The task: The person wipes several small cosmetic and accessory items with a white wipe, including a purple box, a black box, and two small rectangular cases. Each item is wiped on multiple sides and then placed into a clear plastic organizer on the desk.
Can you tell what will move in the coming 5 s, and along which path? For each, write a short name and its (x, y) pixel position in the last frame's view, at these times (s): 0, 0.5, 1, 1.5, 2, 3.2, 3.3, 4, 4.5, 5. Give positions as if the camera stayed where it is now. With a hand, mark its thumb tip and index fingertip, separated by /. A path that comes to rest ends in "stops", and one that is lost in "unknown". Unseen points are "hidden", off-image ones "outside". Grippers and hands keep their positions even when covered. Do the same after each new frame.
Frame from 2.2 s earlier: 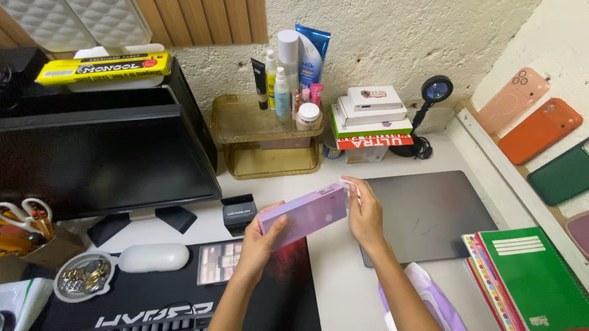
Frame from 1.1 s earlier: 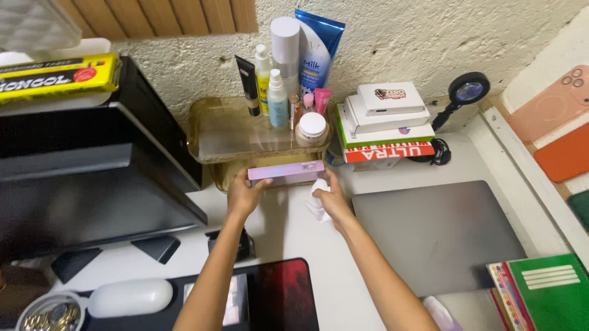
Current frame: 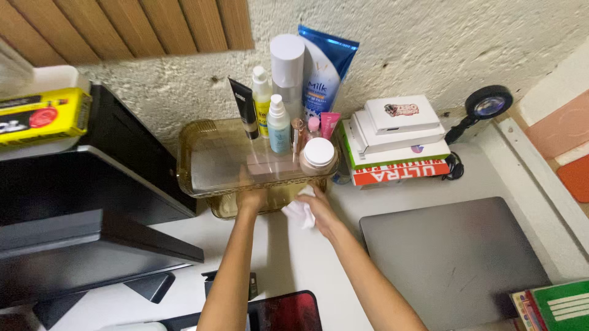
black phone lens box: (251, 285) (251, 285) (235, 297) (280, 321) outside outside outside outside outside outside
white wipe: (300, 211) (297, 251) (291, 307) (325, 311) (344, 329) outside outside outside outside outside
left hand: (270, 176)/(242, 165) (263, 234)/(243, 211) (258, 319)/(222, 291) outside/(272, 318) outside outside outside outside outside outside
right hand: (297, 197)/(306, 181) (303, 242)/(300, 220) (297, 296)/(289, 270) (333, 299)/(324, 275) (354, 319)/(343, 299) outside outside outside outside outside

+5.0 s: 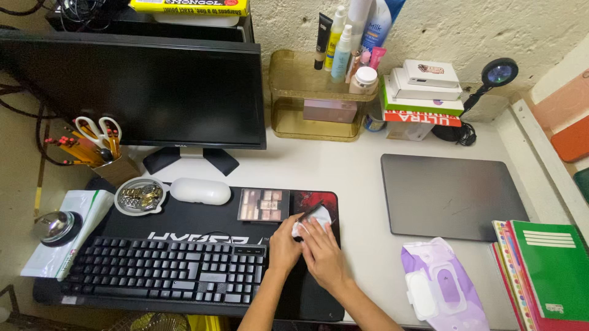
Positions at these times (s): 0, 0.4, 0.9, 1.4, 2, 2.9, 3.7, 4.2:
black phone lens box: (308, 222) (308, 229) (311, 215) (282, 176) (285, 185) (273, 172) (279, 186) (287, 199)
white wipe: (315, 220) (317, 218) (328, 191) (294, 184) (305, 199) (287, 195) (297, 184) (306, 173)
left hand: (305, 238)/(302, 214) (318, 239)/(305, 214) (302, 208)/(300, 197) (266, 189)/(286, 179) (260, 179)/(280, 175) (246, 172)/(279, 172) (258, 176)/(275, 174) (262, 177)/(295, 178)
right hand: (303, 244)/(300, 227) (315, 228)/(313, 217) (339, 196)/(331, 186) (289, 219)/(290, 187) (300, 235)/(301, 204) (270, 238)/(267, 202) (295, 212)/(307, 177) (308, 194)/(314, 159)

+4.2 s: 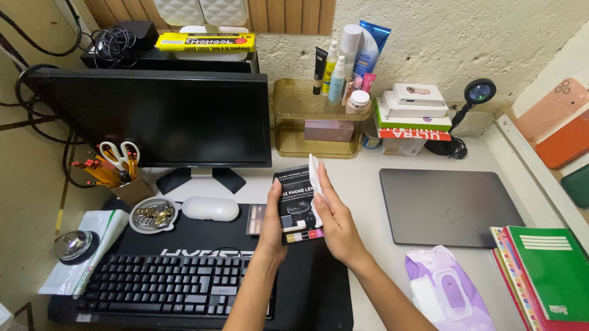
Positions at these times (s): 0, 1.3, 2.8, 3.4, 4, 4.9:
black phone lens box: (298, 204) (297, 187) (249, 212) (299, 192) (339, 194) (350, 191)
white wipe: (315, 178) (297, 216) (274, 238) (317, 221) (352, 217) (359, 214)
left hand: (276, 184)/(304, 185) (264, 176)/(294, 178) (266, 238)/(230, 204) (316, 216)/(283, 176) (351, 211)/(326, 186) (362, 212)/(333, 170)
right hand: (317, 197)/(321, 166) (294, 249)/(302, 213) (285, 207)/(270, 197) (328, 184)/(320, 175) (352, 177)/(335, 176) (360, 176)/(353, 173)

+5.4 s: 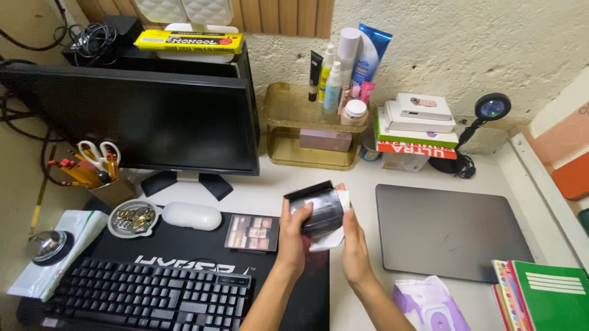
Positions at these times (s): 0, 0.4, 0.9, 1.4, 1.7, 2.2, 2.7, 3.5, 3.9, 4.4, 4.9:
black phone lens box: (318, 211) (317, 208) (322, 208) (332, 207) (339, 202) (340, 204) (322, 215) (325, 241) (324, 225) (314, 214) (317, 214)
white wipe: (333, 235) (337, 216) (350, 222) (356, 227) (357, 226) (365, 233) (382, 214) (336, 195) (355, 188) (367, 212) (358, 209)
left hand: (307, 207)/(308, 194) (305, 202)/(316, 194) (304, 199)/(319, 193) (323, 195)/(341, 199) (320, 187)/(310, 179) (355, 209)/(328, 186) (299, 198)/(337, 194) (323, 211)/(340, 219) (311, 203)/(329, 190) (292, 195)/(311, 178) (296, 194)/(317, 184)
right hand: (352, 213)/(340, 191) (344, 214)/(347, 177) (354, 222)/(358, 192) (353, 222)/(362, 183) (345, 220)/(370, 184) (377, 211)/(364, 191) (397, 194)/(391, 170) (350, 220)/(339, 167) (354, 199)/(352, 173) (376, 200)/(369, 184) (377, 194)/(361, 177)

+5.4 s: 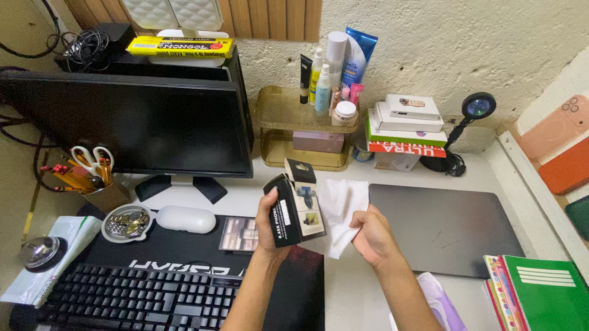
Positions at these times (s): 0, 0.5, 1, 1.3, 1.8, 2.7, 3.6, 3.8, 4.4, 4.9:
black phone lens box: (294, 208) (289, 209) (284, 205) (270, 217) (265, 208) (299, 218) (292, 236) (284, 234) (307, 224) (314, 211)
white wipe: (343, 211) (303, 194) (293, 220) (289, 189) (285, 233) (323, 203) (318, 239) (316, 244) (319, 267) (340, 248)
left hand: (277, 191)/(300, 193) (273, 191)/(291, 187) (275, 200)/(281, 183) (247, 196)/(267, 187) (239, 192)/(270, 190) (292, 209)/(269, 192) (284, 227)/(287, 196) (273, 222)/(277, 192) (301, 227)/(294, 199) (314, 235)/(283, 191)
right hand: (351, 220)/(346, 202) (322, 235)/(314, 209) (298, 212)/(305, 183) (297, 218)/(291, 189) (273, 249)/(287, 204) (341, 202)/(313, 193) (320, 206)/(300, 205) (314, 216)/(295, 215) (329, 221)/(311, 218) (349, 211)/(335, 208)

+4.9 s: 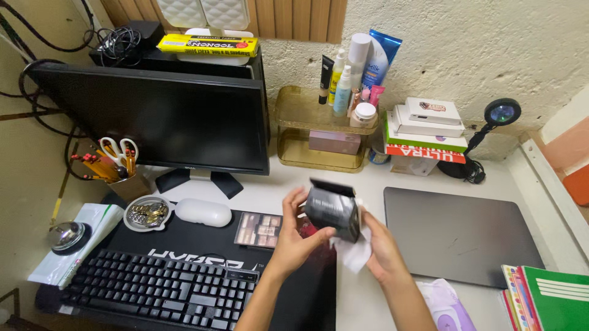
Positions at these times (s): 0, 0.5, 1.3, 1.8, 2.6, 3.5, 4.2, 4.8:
black phone lens box: (331, 210) (325, 203) (321, 203) (335, 207) (330, 187) (318, 151) (317, 130) (318, 130)
white wipe: (355, 248) (357, 232) (343, 198) (368, 210) (355, 214) (334, 168) (335, 163) hidden
left hand: (332, 232)/(303, 188) (331, 218)/(313, 203) (337, 208)/(316, 202) (335, 207)/(322, 208) (331, 201)/(325, 195) (317, 151)/(310, 145) (316, 136)/(305, 126) (316, 135)/(305, 122)
right hand: (366, 212)/(351, 208) (372, 212)/(364, 201) (339, 227)/(346, 201) (368, 214)/(362, 216) (361, 202)/(356, 190) (328, 161)/(332, 153) (328, 148)/(333, 138) (333, 161)/(344, 141)

